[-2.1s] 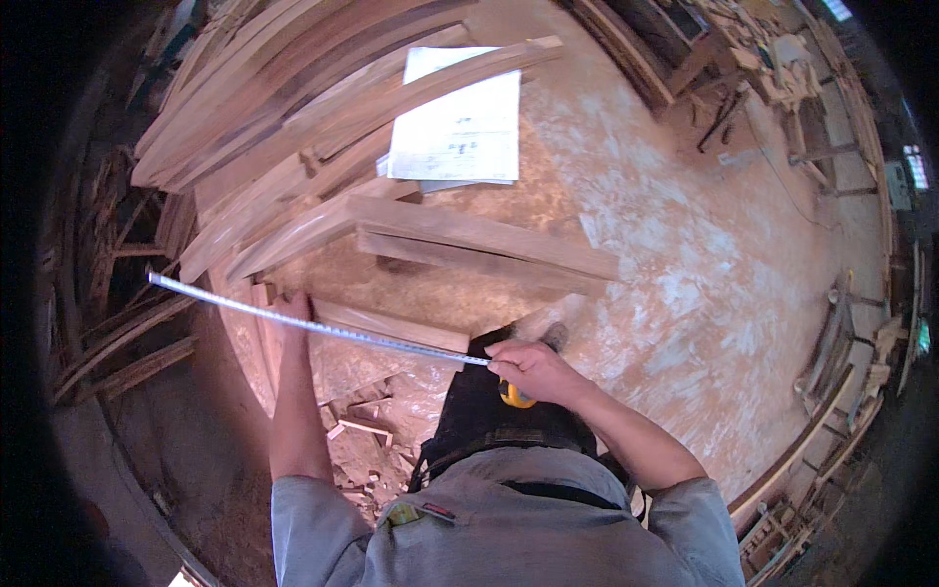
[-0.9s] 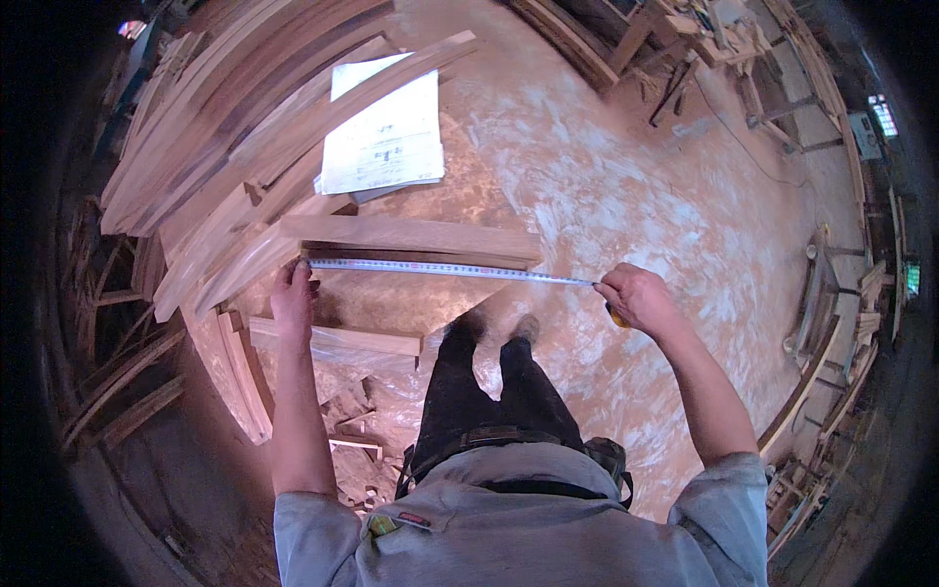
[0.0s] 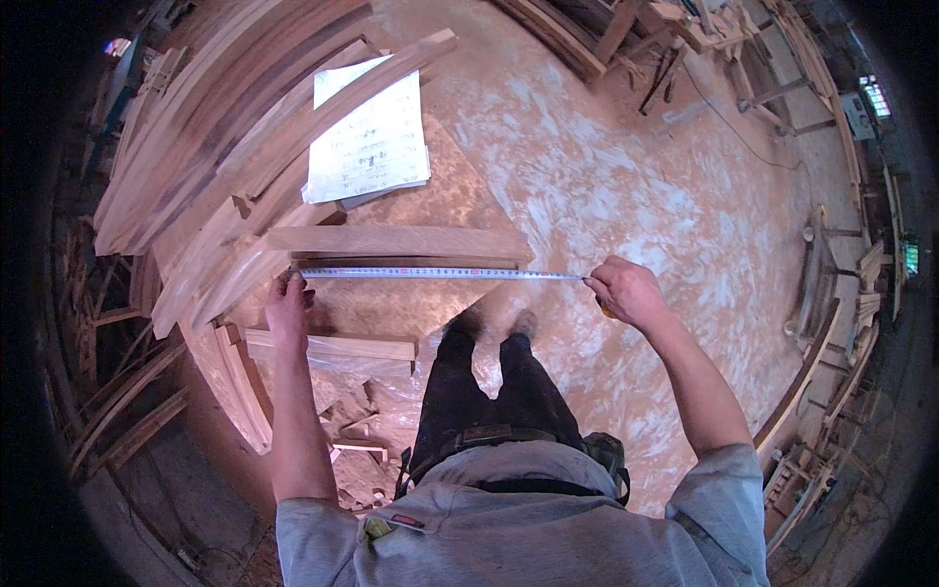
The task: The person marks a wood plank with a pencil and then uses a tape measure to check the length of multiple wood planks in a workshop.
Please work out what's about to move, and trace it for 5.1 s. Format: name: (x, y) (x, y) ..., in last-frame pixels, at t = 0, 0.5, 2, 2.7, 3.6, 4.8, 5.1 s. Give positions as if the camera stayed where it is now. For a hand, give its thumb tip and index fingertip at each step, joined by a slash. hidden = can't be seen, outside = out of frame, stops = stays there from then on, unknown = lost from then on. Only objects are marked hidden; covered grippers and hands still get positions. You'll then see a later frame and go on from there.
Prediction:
yellow tape measure: (607, 305) (617, 325) (638, 303) (623, 338) (620, 345) (618, 303) (611, 284)
short wood plank: (399, 242) (399, 242) (396, 244) (382, 307) (374, 297) stops
short wood plank: (405, 264) (405, 264) (405, 264) (405, 264) (388, 333) (373, 314) (373, 317)
left hand: (294, 274)/(298, 272) (258, 269)/(267, 262) (360, 253)/(366, 218) (367, 319)/(367, 296) (371, 341)/(377, 317) (362, 322)/(367, 289) (357, 326)/(358, 293)
right hand: (588, 282)/(602, 287) (605, 296)/(614, 299) (632, 268)/(635, 272) (619, 304)/(622, 311) (615, 311)/(615, 317) (593, 276)/(606, 280) (592, 259)/(604, 261)

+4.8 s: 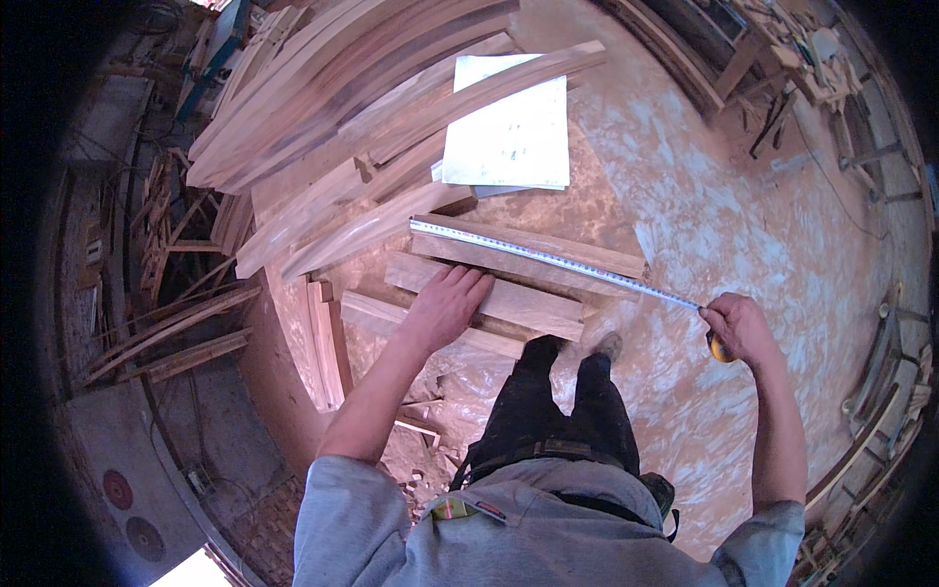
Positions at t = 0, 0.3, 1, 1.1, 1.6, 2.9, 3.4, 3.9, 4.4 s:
yellow tape measure: (720, 345) (718, 325) (710, 316) (709, 317) (712, 334) (701, 371) (706, 376) (715, 373) (705, 365)
short wood plank: (531, 244) (531, 244) (531, 244) (531, 244) (535, 236) (436, 325) (410, 322) stops
short wood plank: (521, 269) (521, 269) (521, 269) (521, 269) (521, 269) (521, 269) (521, 269) (527, 277) (497, 339)
left hand: (473, 311)/(486, 280) (469, 314)/(479, 282) (493, 294)/(505, 266) (496, 292)/(510, 264) (528, 250)/(531, 217) (422, 354)/(431, 317) (420, 359)/(432, 312) (518, 296)/(532, 269) (490, 352)/(506, 326)
right hand: (705, 314)/(713, 320) (706, 297)/(715, 301) (701, 293)/(709, 296) (701, 293)/(708, 296) (715, 300)/(715, 304) (707, 339)/(704, 348) (709, 345)/(708, 351) (711, 342)/(713, 345) (690, 336)/(698, 343)

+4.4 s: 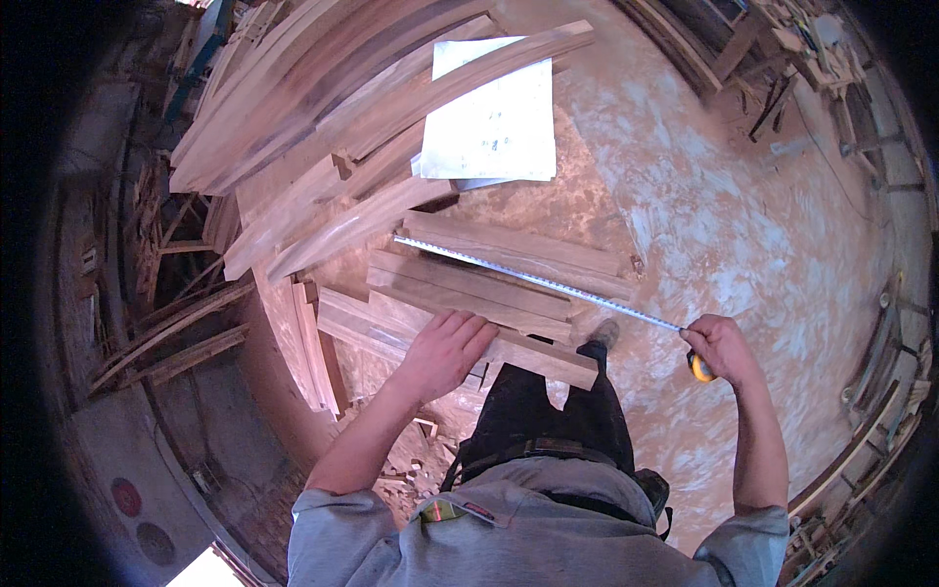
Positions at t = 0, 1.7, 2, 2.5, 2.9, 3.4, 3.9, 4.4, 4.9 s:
yellow tape measure: (701, 365) (710, 339) (704, 330) (700, 323) (699, 323) (710, 332) (710, 357) (705, 347) (698, 343)
short wood plank: (484, 338) (483, 321) (482, 323) (477, 319) (477, 294) (499, 264) (510, 265) stops
left hand: (475, 353)/(491, 326) (475, 338)/(490, 313) (472, 337)/(487, 312) (471, 328)/(486, 304) (468, 304)/(484, 279) (487, 271)/(501, 245) (508, 332)/(521, 304) (458, 317)/(460, 277) (449, 308)/(456, 267)
right hand: (687, 335)/(694, 342) (696, 308)/(704, 317) (690, 301)/(700, 308) (689, 297)/(700, 302) (687, 295)/(696, 301) (701, 297)/(707, 305) (693, 323)/(700, 329) (689, 314)/(700, 322) (686, 313)/(695, 318)

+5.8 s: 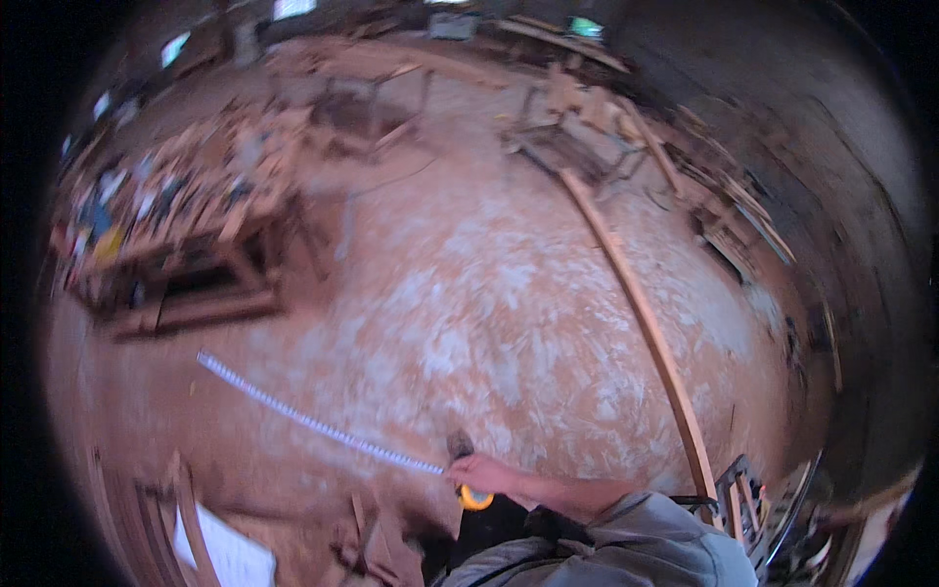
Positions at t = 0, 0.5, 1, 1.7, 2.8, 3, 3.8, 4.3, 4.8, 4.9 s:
yellow tape measure: (475, 496) (496, 354) (504, 218) (553, 168) (614, 179) (626, 172) (624, 154) stops
left hand: outside (429, 358)/(415, 347) (353, 264)/(344, 263) (409, 172)/(404, 174) (592, 140)/(591, 142) (601, 140)/(599, 143) (616, 142)/(614, 147) stops
right hand: (447, 475)/(450, 483) (485, 322)/(479, 332) (512, 198)/(506, 204) (567, 164)/(562, 165) (623, 180)/(618, 181) (632, 170)/(627, 174) (625, 151)/(622, 155) stops

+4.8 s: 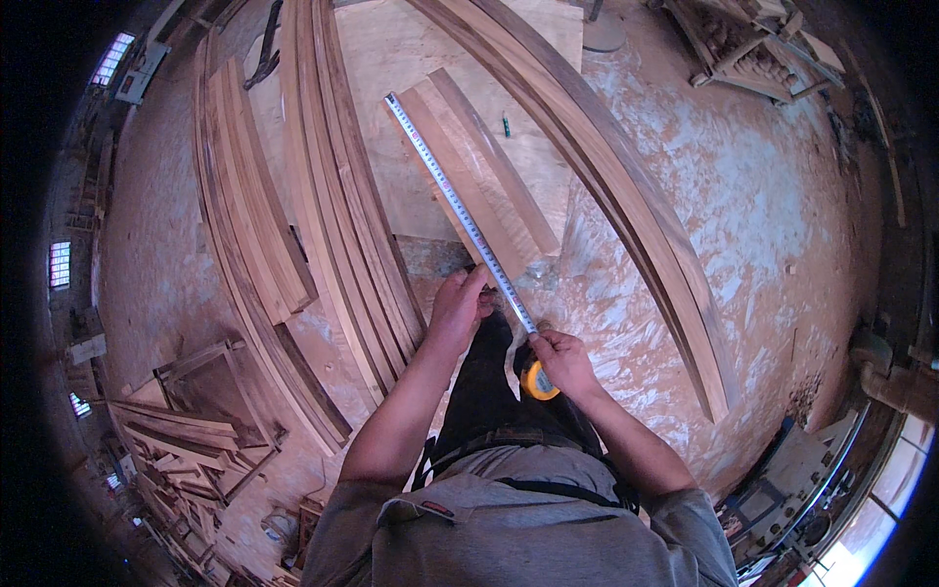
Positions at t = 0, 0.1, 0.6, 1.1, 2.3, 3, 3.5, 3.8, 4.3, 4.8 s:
yellow tape measure: (540, 380) (540, 379) (544, 381) (564, 376) (466, 446) (410, 548) (388, 581) outside outside outside
short light-brown wood plank: (443, 192) (443, 192) (439, 187) (398, 215) outside outside outside outside outside outside
left hand: (482, 268)/(487, 275) (486, 266)/(488, 275) (475, 278)/(481, 275) (425, 283)/(437, 282) outside outside outside outside outside outside
right hand: (533, 337)/(534, 345) (533, 338)/(535, 345) (539, 338)/(535, 345) (561, 330)/(555, 342) (429, 457)/(439, 443) (393, 555)/(401, 552) outside/(388, 585) outside outside outside

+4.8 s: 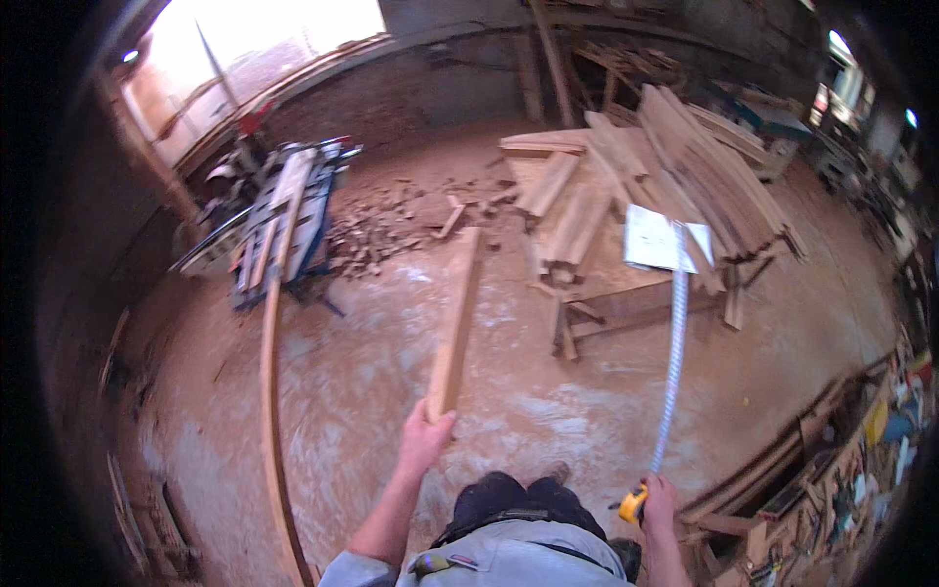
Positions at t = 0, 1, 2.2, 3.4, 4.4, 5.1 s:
yellow tape measure: (634, 503) (616, 365) (528, 237) (507, 190) (413, 162) (391, 157)
short light-brown wood plank: (455, 326) (542, 185) (542, 191) hidden hidden hidden
wood rail with slotted ends: (541, 145) (541, 145) (552, 137) (305, 158) (289, 171) (291, 168)
left hand: (453, 411)/(445, 401) (532, 211)/(522, 214) (526, 165)/(540, 150) (305, 203)/(293, 203) (286, 216)/(274, 209) (293, 205)/(278, 201)
right hand: (651, 474)/(645, 479) (640, 344)/(631, 351) (552, 232)/(542, 235) (508, 172)/(508, 182) (417, 150)/(415, 155) (393, 147)/(392, 153)

